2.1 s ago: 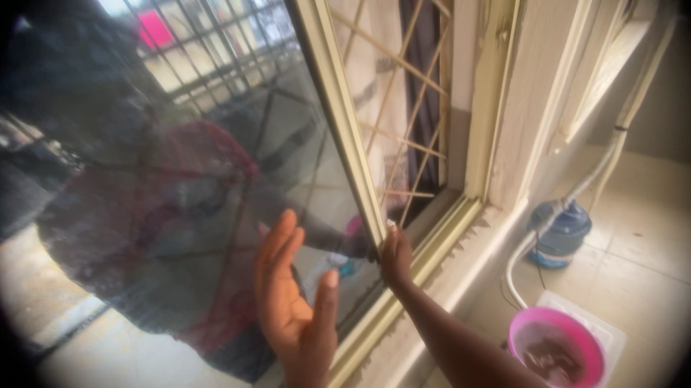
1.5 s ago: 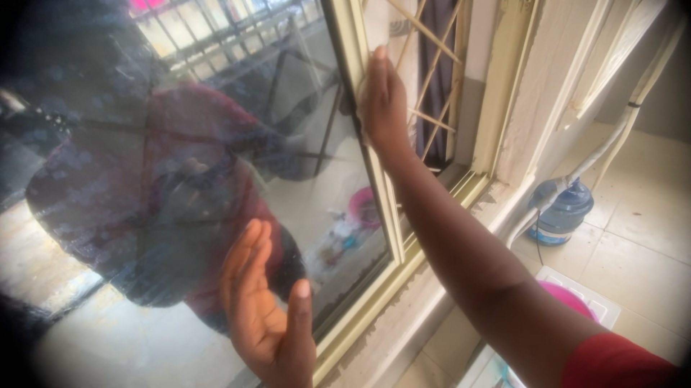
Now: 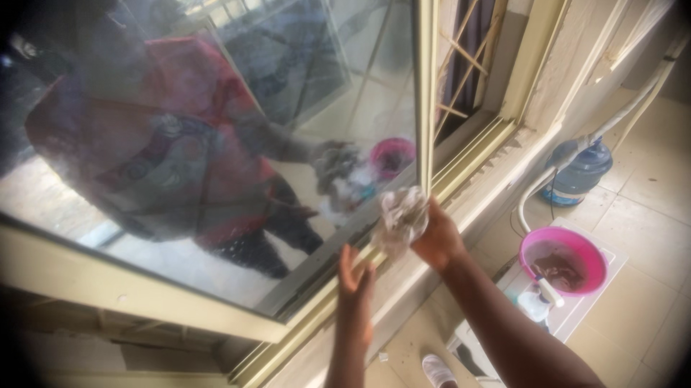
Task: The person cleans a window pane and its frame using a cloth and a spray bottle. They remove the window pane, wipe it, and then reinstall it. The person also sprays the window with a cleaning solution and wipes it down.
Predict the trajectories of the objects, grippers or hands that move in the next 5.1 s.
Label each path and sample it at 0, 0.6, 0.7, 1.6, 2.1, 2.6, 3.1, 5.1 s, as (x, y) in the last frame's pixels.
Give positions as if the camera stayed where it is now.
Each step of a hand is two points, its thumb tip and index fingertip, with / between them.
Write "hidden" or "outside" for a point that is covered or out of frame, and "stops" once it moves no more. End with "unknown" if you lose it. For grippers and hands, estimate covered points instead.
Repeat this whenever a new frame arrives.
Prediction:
white cleaning cloth: (401, 217) (400, 267) (408, 253) (248, 244) (398, 199) (386, 215) (255, 247) outside
left hand: (371, 262)/(345, 245) (428, 290)/(377, 249) (420, 288)/(379, 248) (282, 314)/(274, 303) (321, 320)/(320, 311) (305, 330)/(304, 322) (245, 384)/(244, 373) outside
right hand: (430, 196)/(400, 194) (388, 260)/(378, 249) (397, 241)/(382, 234) (227, 283)/(224, 239) (389, 201)/(416, 179) (382, 222)/(402, 202) (238, 267)/(280, 224) outside

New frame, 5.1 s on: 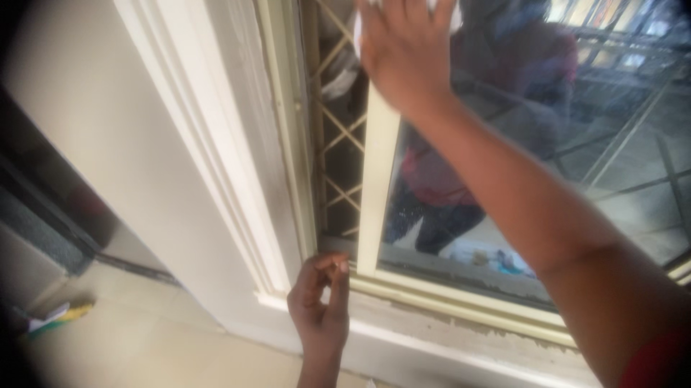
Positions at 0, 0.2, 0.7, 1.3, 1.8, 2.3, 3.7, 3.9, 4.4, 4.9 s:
white cleaning cloth: (402, 24) (387, 120) (367, 232) (387, 261) (439, 173) (374, 266) (483, 304) (420, 280) (384, 263) (377, 279)
left hand: (342, 265)/(342, 257) (342, 269)/(336, 254) (343, 283)/(339, 268) (335, 293)/(332, 277) (360, 269)/(358, 254) (377, 269)/(379, 255) (366, 261)/(368, 250) (340, 264)/(343, 253) (310, 270)/(313, 260) (349, 286)/(342, 279)
right hand: (365, 60)/(363, 20) (357, 145)/(352, 115) (368, 243)/(343, 230) (376, 269)/(361, 260) (401, 212)/(393, 193) (364, 284)/(359, 254) (457, 323)/(450, 293) (399, 299)/(394, 271) (364, 282)/(358, 266) (388, 275)/(387, 291)

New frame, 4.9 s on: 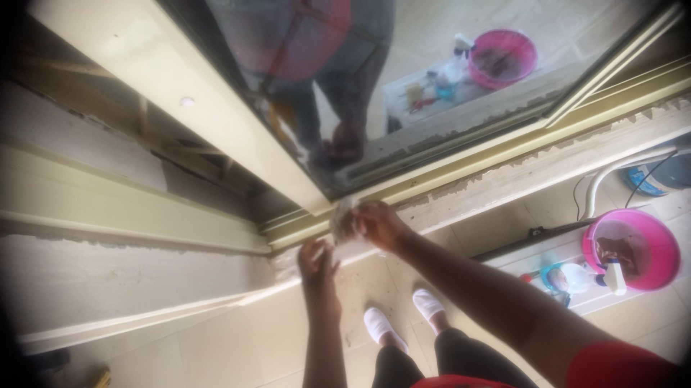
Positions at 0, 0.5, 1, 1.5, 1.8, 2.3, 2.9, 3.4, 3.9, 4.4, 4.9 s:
white cleaning cloth: (344, 221) (354, 210) (343, 217) (343, 218) (345, 215) (379, 193) (512, 152) (508, 163) (525, 246) (570, 304) outside
left hand: (326, 246)/(317, 239) (350, 223)/(351, 218) (344, 225)/(338, 215) (345, 228)/(339, 217) (341, 224)/(340, 215) (374, 206)/(375, 200) (516, 156)/(510, 155) (527, 170)/(516, 169) (522, 244)/(522, 244) (554, 287)/(558, 282) outside
right hand: (352, 210)/(361, 224) (358, 206)/(361, 198) (351, 201)/(353, 203) (347, 201)/(346, 201) (350, 198)/(351, 195) (380, 180)/(382, 176) (522, 140)/(523, 142) (519, 158)/(517, 160) (530, 238)/(519, 234) (590, 311)/(585, 294) outside

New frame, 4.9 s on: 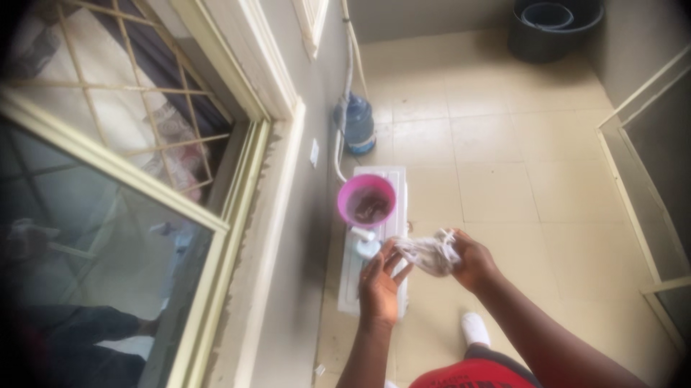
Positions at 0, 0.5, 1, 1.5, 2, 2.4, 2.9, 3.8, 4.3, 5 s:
white cleaning cloth: (429, 252) (473, 186) (437, 182) (407, 161) (383, 160) (316, 145) (292, 141) (280, 251) (269, 277) (249, 322)
left hand: (379, 256)/(391, 241) (444, 182)/(448, 176) (428, 186)/(418, 183) (406, 158)/(399, 161) (371, 169)/(365, 174) (331, 207)/(326, 210) (315, 220)/(313, 221) (227, 337)/(234, 327) outside/(206, 384) outside
right hand: (455, 233)/(442, 231) (480, 196)/(475, 198) (436, 173)/(429, 176) (413, 159)/(406, 159) (384, 161)/(377, 160) (311, 128)/(305, 136) (284, 122)/(288, 125) (264, 230)/(267, 235) (242, 272)/(247, 278) (214, 339)/(223, 337)

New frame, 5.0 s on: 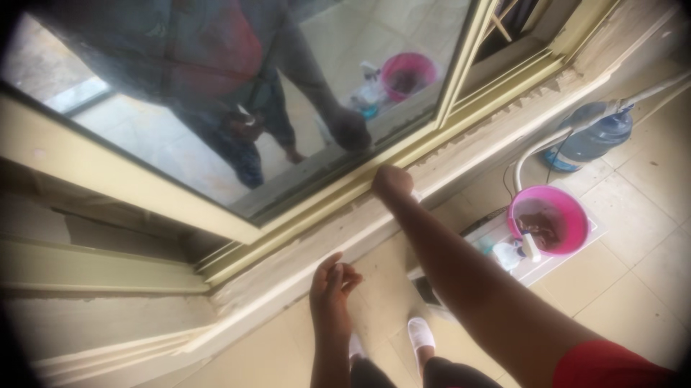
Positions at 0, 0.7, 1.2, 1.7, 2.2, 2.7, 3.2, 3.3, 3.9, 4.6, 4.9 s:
white cleaning cloth: (413, 195) (366, 227) (280, 269) (249, 291) (269, 313) (291, 257) (283, 266) (282, 271) (278, 303) (251, 309) (249, 313)
left hand: (337, 268)/(340, 257) (264, 315)/(275, 302) (224, 347)/(235, 333) (210, 352)/(218, 344) (248, 325)/(243, 311) (277, 275)/(280, 258) (271, 285)/(278, 266) (263, 289)/(271, 269) (211, 319)/(226, 298) (211, 336)/(203, 306) (206, 335)/(194, 310)
right hand: (379, 181)/(383, 185) (336, 232)/(340, 231) (263, 285)/(266, 276) (223, 306)/(224, 302) (269, 305)/(273, 297) (287, 253)/(295, 246) (278, 266)/(284, 271) (278, 268)/(282, 278) (240, 316)/(243, 307) (219, 297)/(219, 295) (216, 301)/(208, 295)

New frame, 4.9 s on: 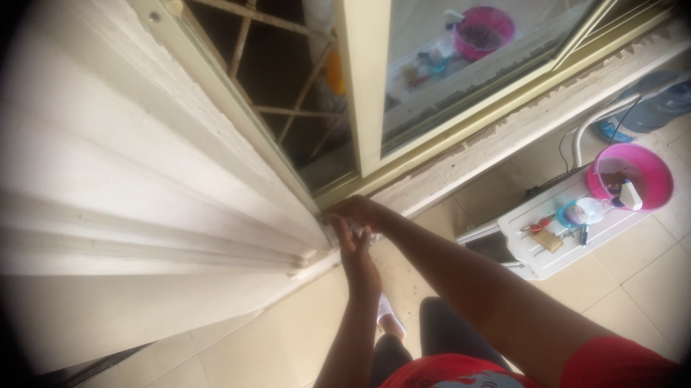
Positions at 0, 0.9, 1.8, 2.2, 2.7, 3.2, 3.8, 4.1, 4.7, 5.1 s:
white cleaning cloth: (366, 232) (490, 270) outside (684, 255) (670, 204) (655, 195) (639, 170) (638, 163) (626, 130) hidden
left hand: (364, 225)/(332, 213) (457, 255)/(452, 246) outside (684, 254)/(679, 241) (672, 202)/(668, 197) (662, 189)/(657, 188) (642, 172)/(634, 161) (641, 167)/(632, 155) (638, 157)/(624, 139) outside
right hand: (334, 218)/(324, 214) (497, 253)/(480, 247) outside outside outside outside outside outside outside outside

